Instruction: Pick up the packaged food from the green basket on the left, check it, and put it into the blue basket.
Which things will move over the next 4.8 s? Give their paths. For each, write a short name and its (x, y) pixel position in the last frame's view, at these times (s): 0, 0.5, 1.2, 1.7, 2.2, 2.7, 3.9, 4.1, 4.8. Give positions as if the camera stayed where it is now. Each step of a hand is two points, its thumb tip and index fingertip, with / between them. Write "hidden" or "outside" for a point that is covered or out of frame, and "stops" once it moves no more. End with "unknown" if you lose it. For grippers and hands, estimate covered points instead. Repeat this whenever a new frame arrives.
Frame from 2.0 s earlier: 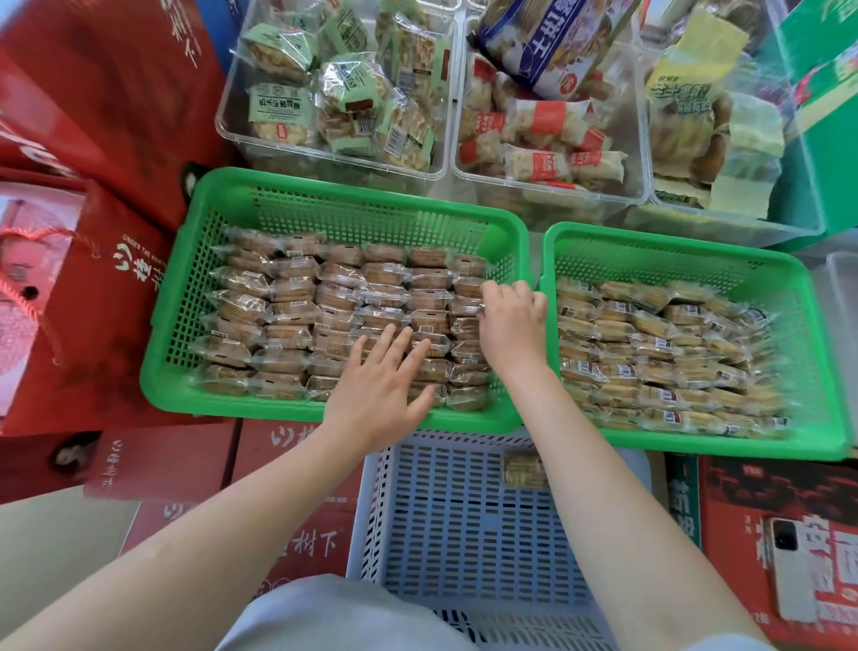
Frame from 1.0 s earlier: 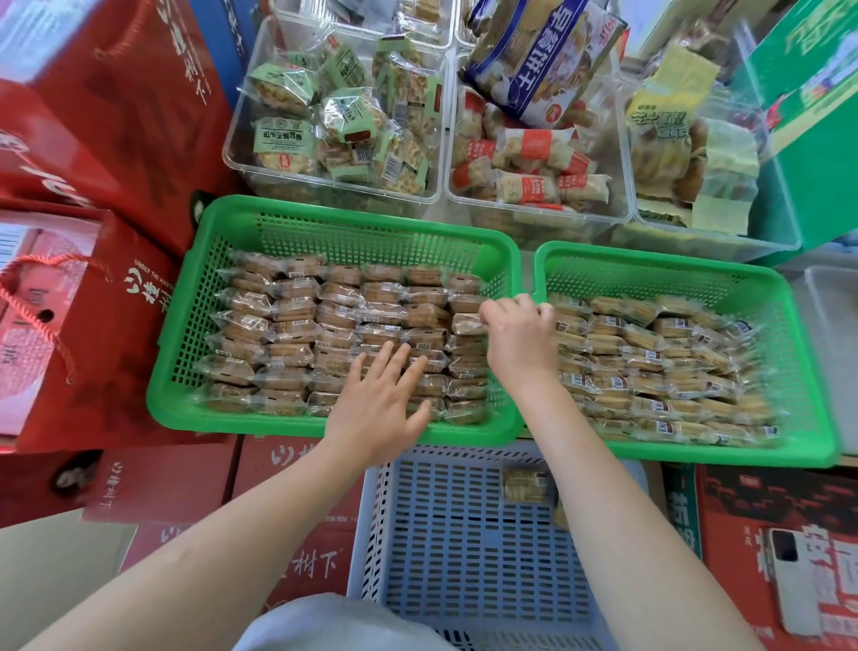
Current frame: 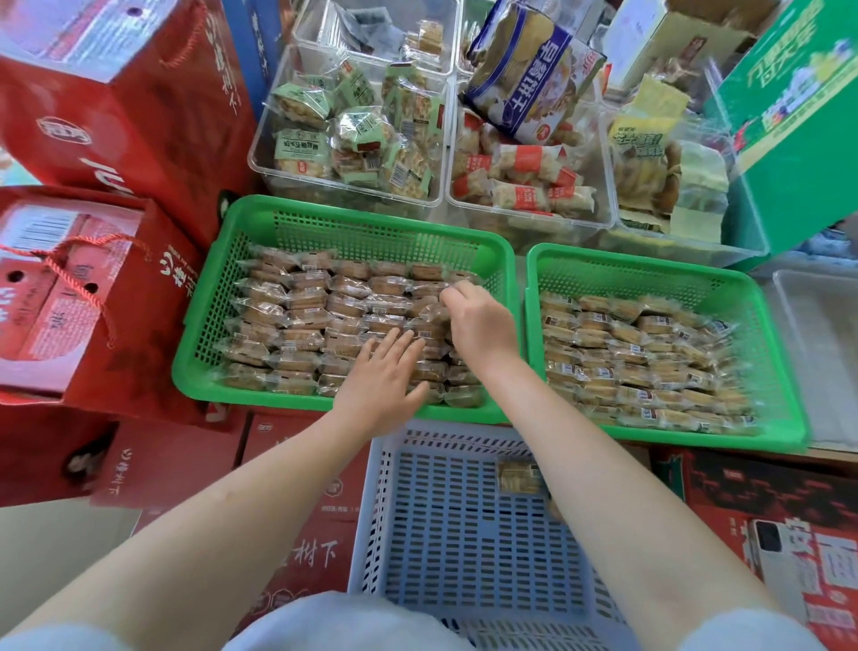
wrapped brown biscuit packet: (436, 310) (436, 362) (410, 466) (399, 421) (396, 435) (392, 432) (420, 381) (427, 357) (458, 308)
left hand: (429, 376)/(422, 333) (436, 361)/(424, 331) (409, 409)/(412, 420) (370, 409)/(372, 404) (384, 442)/(376, 432) (388, 441)/(386, 431) (409, 406)/(409, 376) (420, 376)/(417, 347) (433, 324)/(433, 296)
right hand: (467, 317)/(453, 312) (462, 334)/(459, 338) (408, 399)/(409, 413) (420, 419)/(420, 405) (429, 417)/(421, 410) (436, 407)/(428, 409) (444, 345)/(443, 363) (436, 338)/(445, 333) (477, 318)/(467, 298)

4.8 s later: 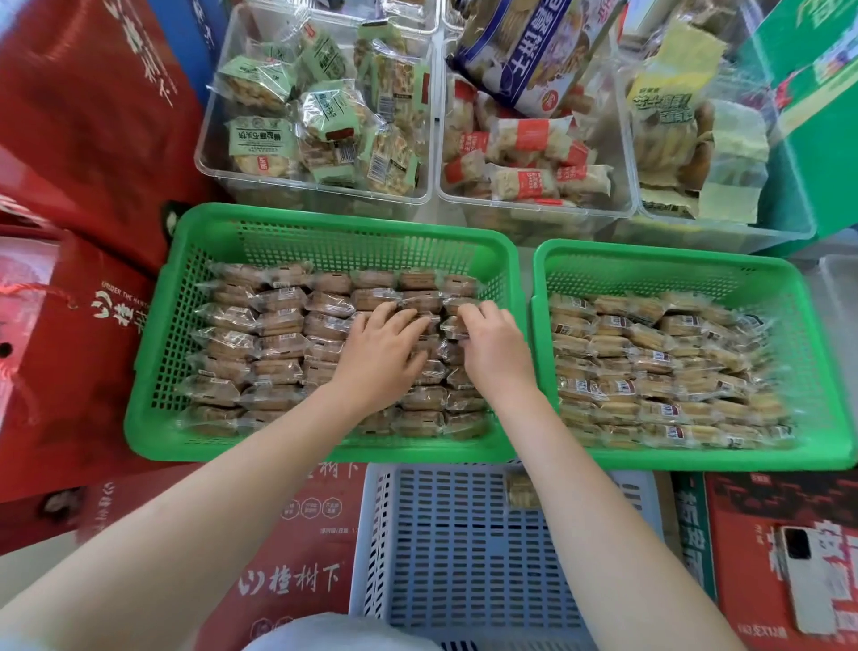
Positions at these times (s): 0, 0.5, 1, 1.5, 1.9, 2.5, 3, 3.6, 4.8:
wrapped brown biscuit packet: (459, 305) (459, 305) (457, 309) (483, 297) (447, 394) (412, 477) (379, 483) (421, 416) (460, 299)
left hand: (426, 346)/(426, 310) (441, 359)/(433, 312) (460, 355)/(458, 314) (451, 350)/(453, 316) (419, 364)/(434, 360) (362, 467)/(375, 460) (339, 474)/(341, 479) (378, 401)/(381, 405) (436, 344)/(428, 301)
right hand: (478, 335)/(465, 312) (471, 340)/(470, 335) (476, 311)/(466, 304) (514, 284)/(508, 285) (497, 374)/(484, 382) (471, 440)/(458, 476) (431, 442)/(416, 476) (443, 408)/(444, 404) (488, 308)/(475, 293)

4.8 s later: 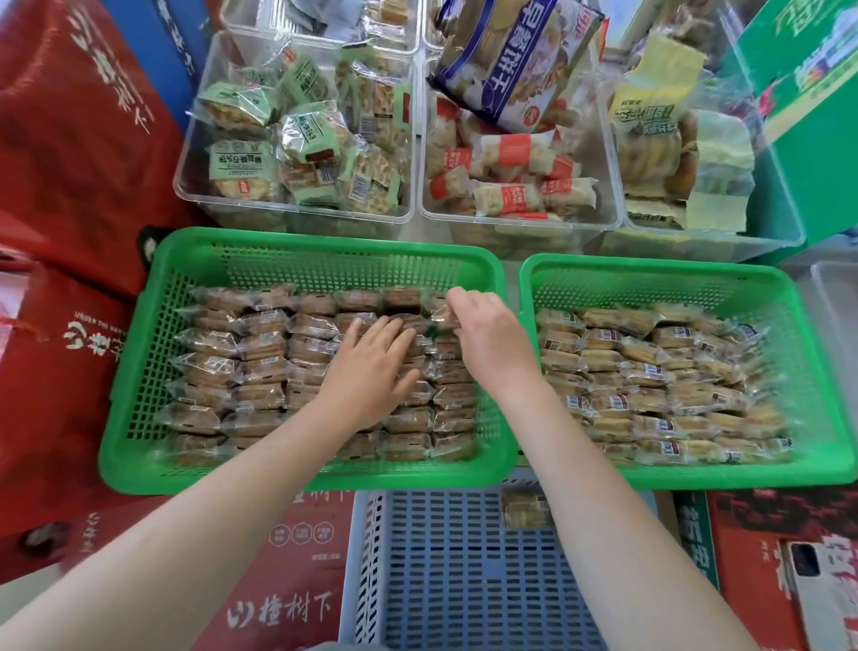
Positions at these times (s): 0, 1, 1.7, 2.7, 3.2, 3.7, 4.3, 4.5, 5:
wrapped brown biscuit packet: (438, 299) (449, 294) (440, 458) (380, 571) (398, 537) (451, 379) (445, 305) (436, 305) (449, 309)
left hand: (421, 364)/(413, 320) (440, 360)/(437, 317) (393, 442)/(419, 423) outside/(342, 526) (353, 549)/(360, 505) (371, 396)/(377, 373) (380, 416)/(372, 381) (377, 415)/(369, 380) (362, 465)/(368, 418)
right hand: (473, 326)/(458, 312) (480, 297)/(465, 284) (492, 424)/(477, 443) (435, 544)/(412, 550) (441, 532)/(425, 500) (469, 392)/(478, 384) (439, 306)/(457, 309) (428, 309)/(447, 298) (417, 440)/(429, 433)

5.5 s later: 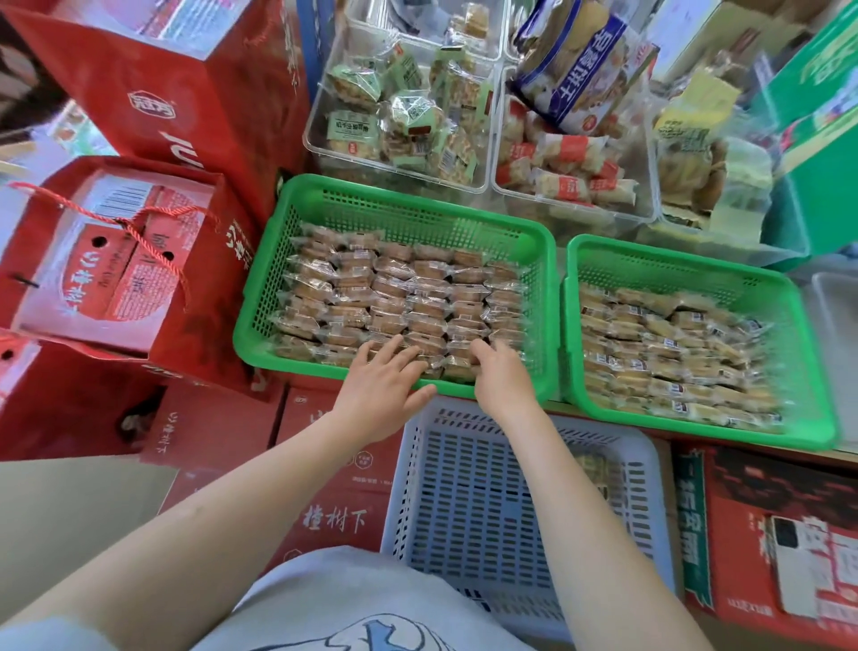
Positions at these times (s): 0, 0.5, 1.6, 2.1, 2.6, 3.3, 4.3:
wrapped brown biscuit packet: (460, 372) (474, 359) (447, 418) (455, 431) (447, 474) (504, 370) (462, 370)
left hand: (434, 383)/(424, 357) (446, 382)/(430, 348) (436, 412)/(430, 389) (440, 455)/(442, 406) (453, 423)/(462, 427) (440, 361)/(441, 342) (452, 385)/(450, 351)
right hand: (495, 372)/(474, 362) (501, 354)/(498, 354) (476, 415)/(475, 412) (495, 408)/(491, 408) (471, 394)/(470, 397) (502, 387)/(519, 372) (481, 358)/(468, 355)

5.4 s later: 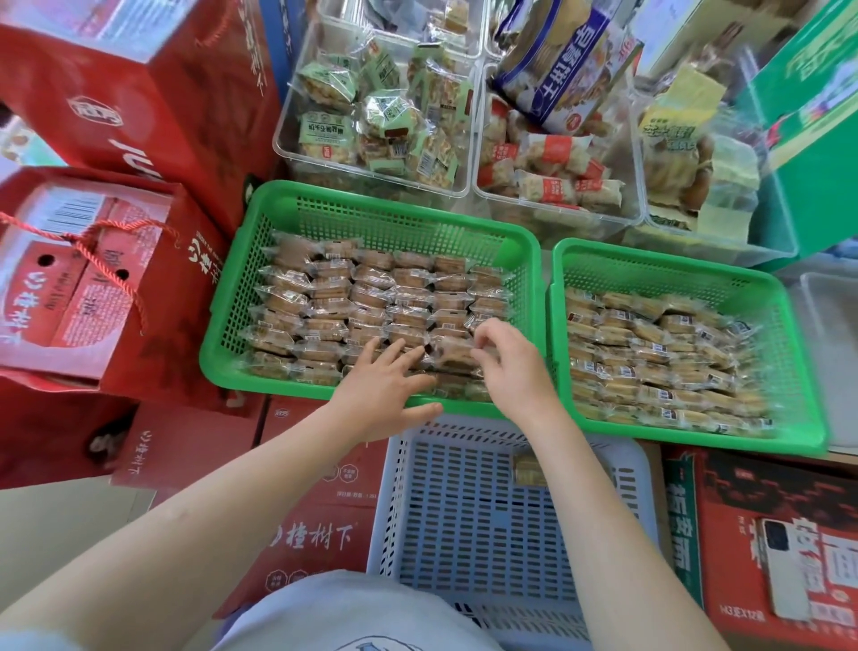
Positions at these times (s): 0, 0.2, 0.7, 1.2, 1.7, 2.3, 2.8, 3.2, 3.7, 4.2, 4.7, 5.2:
wrapped brown biscuit packet: (454, 354) (480, 356) (411, 458) (432, 476) (404, 416) (420, 459) (408, 459) (428, 436) (485, 352) (445, 357) (450, 365) (450, 365)
left hand: (443, 403)/(436, 376) (426, 403)/(433, 374) (427, 403)/(418, 417) (426, 452)/(422, 443) (390, 433)/(375, 379) (427, 483)/(419, 434) (403, 414)/(409, 412) (423, 420)/(425, 409) (422, 382)/(422, 343) (434, 390)/(420, 353) (450, 382)/(446, 348) (450, 383)/(446, 349)
right hand: (476, 348)/(475, 350) (514, 342)/(513, 340) (440, 409)/(439, 417) (448, 413)/(444, 436) (445, 426)/(441, 427) (456, 410)/(444, 427) (438, 417)/(436, 418) (467, 403)/(464, 417) (493, 373)/(505, 356) (464, 368)/(450, 341) (466, 337)/(460, 329) (479, 343)/(467, 327)

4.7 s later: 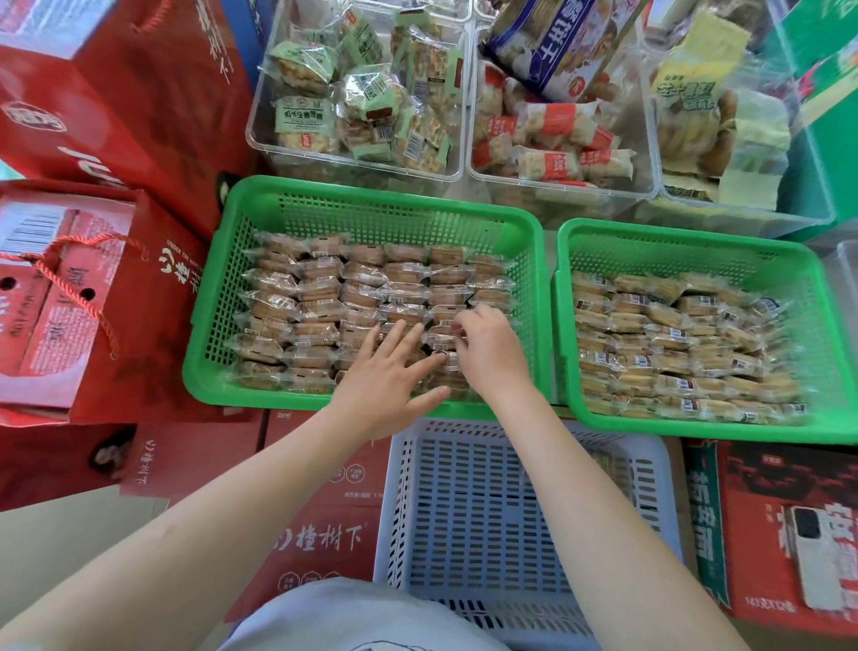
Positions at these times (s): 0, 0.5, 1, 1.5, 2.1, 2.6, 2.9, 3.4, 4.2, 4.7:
wrapped brown biscuit packet: (444, 341) (448, 334) (472, 322) (451, 446) (437, 508) (416, 519) (386, 513) (400, 520) (418, 523) (390, 547)
left hand: (448, 386)/(444, 347) (449, 387)/(444, 348) (432, 380)/(438, 359) (417, 431)/(434, 421) (374, 485)/(369, 490) (351, 487)/(351, 492) (338, 468)/(345, 481) (397, 558)/(387, 469) (368, 533)/(375, 487) (365, 489)/(370, 494)
right hand: (465, 335)/(459, 326) (480, 340)/(466, 323) (506, 311)/(503, 314) (497, 394)/(478, 421) (489, 449)/(480, 479) (481, 459)/(465, 494) (432, 480)/(438, 494) (446, 468)/(433, 483) (460, 461)/(426, 468) (410, 488)/(400, 475)

